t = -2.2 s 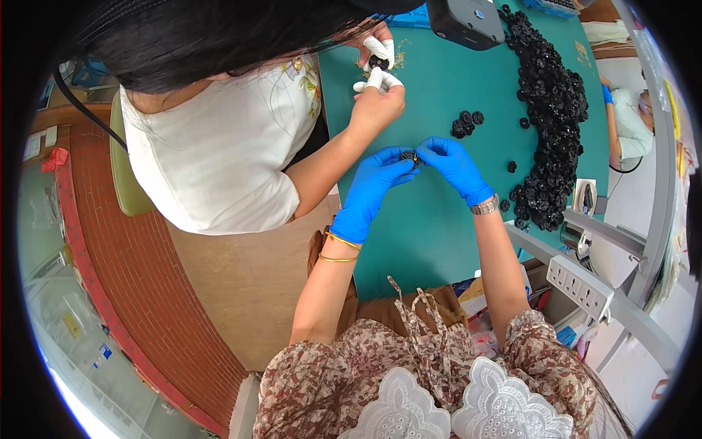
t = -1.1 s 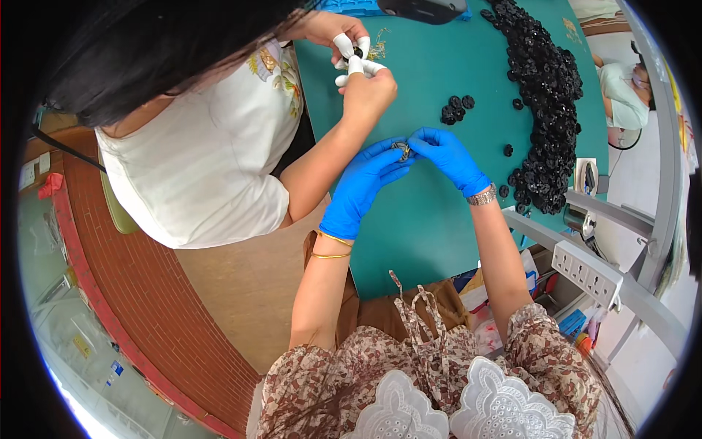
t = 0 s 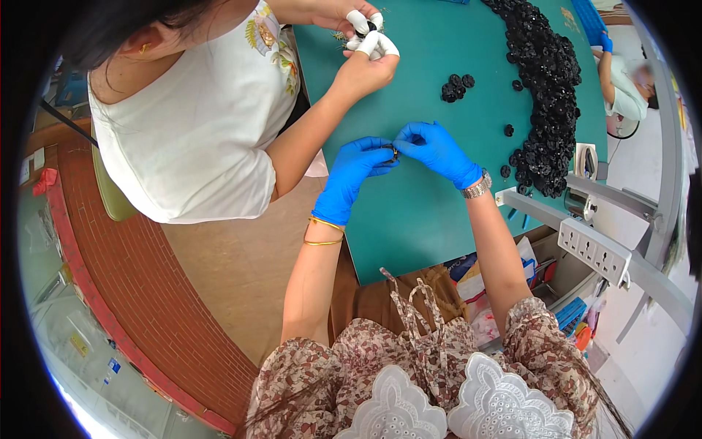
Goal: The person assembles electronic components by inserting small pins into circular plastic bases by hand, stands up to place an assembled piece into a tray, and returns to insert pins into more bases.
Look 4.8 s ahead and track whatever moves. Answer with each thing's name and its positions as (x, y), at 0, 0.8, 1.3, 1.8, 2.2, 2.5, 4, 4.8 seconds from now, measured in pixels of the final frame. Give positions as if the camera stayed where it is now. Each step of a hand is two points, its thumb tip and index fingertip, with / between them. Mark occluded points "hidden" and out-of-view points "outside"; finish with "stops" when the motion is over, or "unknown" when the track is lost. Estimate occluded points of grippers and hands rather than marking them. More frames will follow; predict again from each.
black circular plastic base: (392, 153) (397, 135) (407, 142) (407, 141) (404, 132) (402, 125) stops
left hand: (390, 152)/(393, 146) (399, 137)/(397, 131) (406, 142)/(404, 137) (408, 141)/(409, 137) (406, 131)/(405, 129) (403, 125)/(402, 122) (397, 119)/(393, 117) (403, 125)/(401, 119)
right hand: (398, 145)/(399, 146) (408, 139)/(405, 137) (417, 145)/(413, 144) (418, 129)/(413, 132) (410, 122)/(408, 124) (408, 115)/(407, 118) (430, 118)/(421, 120) (413, 117)/(413, 114)

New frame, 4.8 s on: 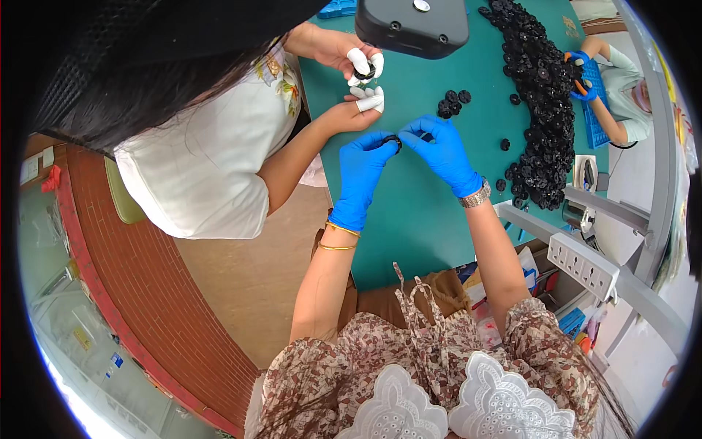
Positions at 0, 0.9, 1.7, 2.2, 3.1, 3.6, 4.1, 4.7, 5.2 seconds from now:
black circular plastic base: (392, 144) (400, 144) (400, 172) (416, 224) (421, 218) (409, 201) (394, 170) (389, 157) (417, 161)
left hand: (396, 144)/(395, 137) (401, 147)/(405, 138) (397, 179)/(403, 166) (402, 238)/(421, 233) (397, 232)/(421, 222) (409, 209)/(411, 176) (392, 177)/(394, 161) (379, 152)/(385, 149) (412, 156)/(412, 134)
right hand: (406, 137)/(406, 133) (411, 135)/(402, 141) (432, 181)/(433, 168) (443, 221)/(437, 219) (436, 244)/(437, 234) (425, 197)/(414, 174) (435, 153)/(423, 153) (462, 161)/(463, 155) (422, 174)/(427, 158)

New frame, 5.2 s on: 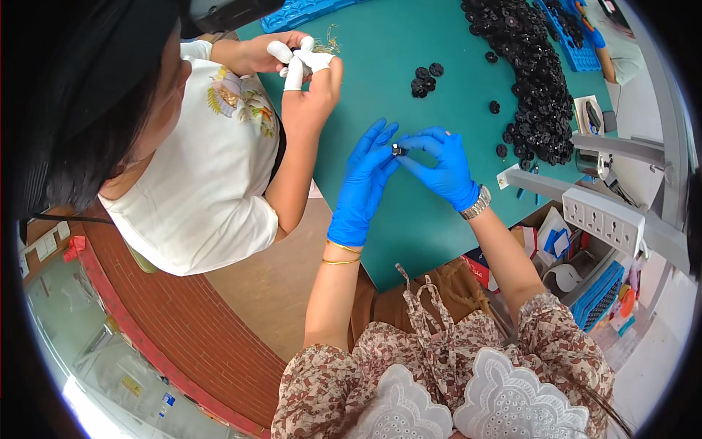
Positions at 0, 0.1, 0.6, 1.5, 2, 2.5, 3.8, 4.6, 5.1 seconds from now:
black circular plastic base: (396, 150) (399, 152) (391, 165) (407, 148) (388, 135) (386, 140) (377, 138) (382, 136) (383, 137)
left hand: (386, 147)/(385, 123) (384, 148)/(389, 128) (379, 168)/(388, 159) (398, 155)/(406, 135) (387, 151)/(381, 121) (389, 157)/(383, 126) (361, 130)/(389, 129) (366, 126)/(387, 130) (368, 126)/(391, 131)
right hand: (405, 162)/(406, 144) (409, 161)/(410, 148) (400, 173)/(402, 165) (420, 159)/(417, 134) (409, 142)/(407, 135) (408, 149)/(402, 142) (416, 135)/(413, 129) (408, 139)/(396, 134) (425, 145)/(404, 140)

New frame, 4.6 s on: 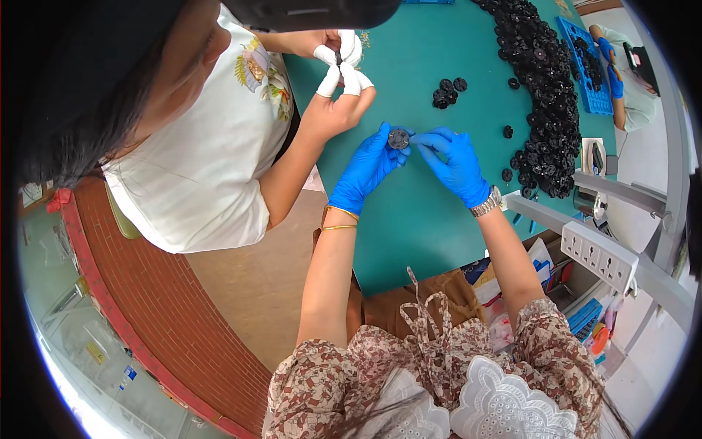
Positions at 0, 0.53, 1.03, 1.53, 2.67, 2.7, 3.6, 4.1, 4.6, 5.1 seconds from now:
black circular plastic base: (398, 138) (399, 140) (402, 144) (402, 136) (400, 125) (399, 126) (408, 124) (405, 127) (404, 130) (404, 136)
left hand: (385, 126)/(405, 134) (386, 126)/(408, 136) (397, 146)/(405, 136) (400, 134)/(407, 125) (413, 139)/(404, 105) (413, 138)/(403, 105) (405, 127)/(411, 118) (403, 127)/(408, 119) (402, 127)/(405, 121) (406, 133)/(404, 129)
right hand: (425, 146)/(415, 138) (441, 155)/(422, 147) (428, 292)/(427, 276) (407, 386)/(399, 374) (423, 215)/(418, 204) (430, 190)/(424, 180) (422, 124)/(416, 121) (427, 119)/(417, 117) (427, 125)/(421, 119) (415, 130)/(410, 127)

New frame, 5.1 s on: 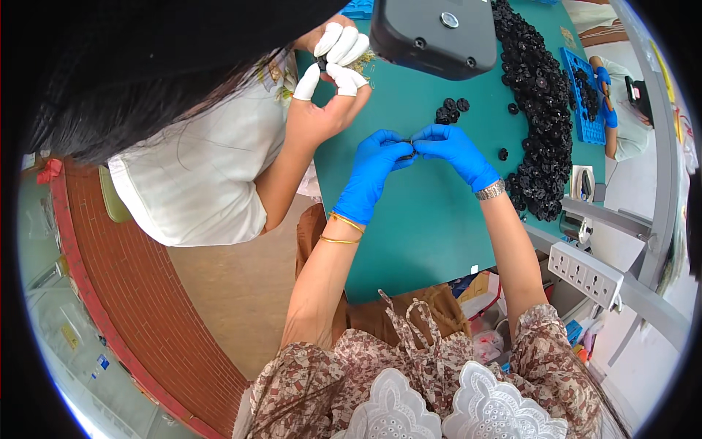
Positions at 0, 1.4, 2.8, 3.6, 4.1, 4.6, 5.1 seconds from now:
black circular plastic base: (407, 149) (393, 161) (424, 161) (414, 147) (417, 145) (422, 146) (425, 148)
left hand: (410, 146)/(407, 142) (397, 163)/(395, 149) (426, 150)/(429, 150) (410, 151)/(414, 139) (414, 155)/(413, 137) (421, 157)/(418, 135) (424, 160)/(422, 137)
right hand: (418, 144)/(413, 141) (396, 107)/(393, 106) (438, 143)/(433, 148) (430, 158)/(430, 156) (437, 152)/(432, 146) (436, 150)/(433, 147) (435, 147)/(433, 148)

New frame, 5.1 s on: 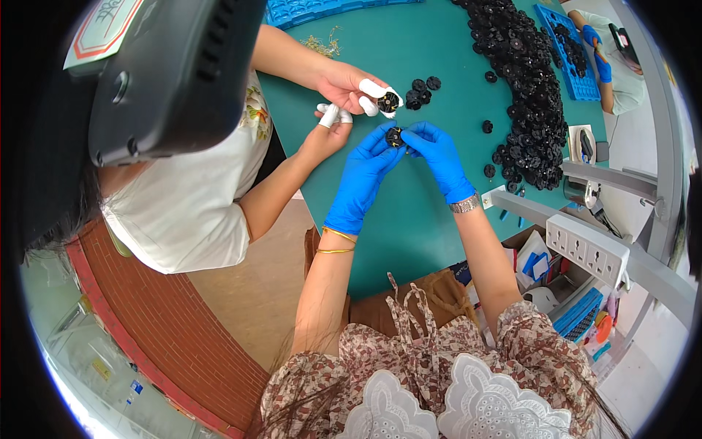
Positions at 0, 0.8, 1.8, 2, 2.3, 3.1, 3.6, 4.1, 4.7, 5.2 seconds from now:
black circular plastic base: (395, 137) (388, 137) hidden hidden hidden (384, 157) stops
black circular plastic base: (387, 102) (387, 102) (392, 146) (394, 147) (395, 147) (353, 158) (351, 176) (376, 177) (417, 209) (437, 252)
left hand: (395, 150)/(391, 126) (386, 150)/(386, 126) (367, 137)/(382, 123) (380, 144)/(388, 126) (379, 145)/(386, 127) (344, 166)/(347, 147) (355, 185)/(350, 166) (379, 186)/(377, 167) (417, 215)/(421, 207) (438, 254)/(442, 248)
right hand: (406, 134)/(405, 135) (402, 133)/(404, 127) (389, 156)/(379, 124) (397, 168)/(388, 114) (399, 166)/(398, 105) (359, 78)/(357, 72) (349, 55)/(347, 36) (435, 230)/(432, 219) (425, 287)/(425, 281) (460, 360)/(461, 358)

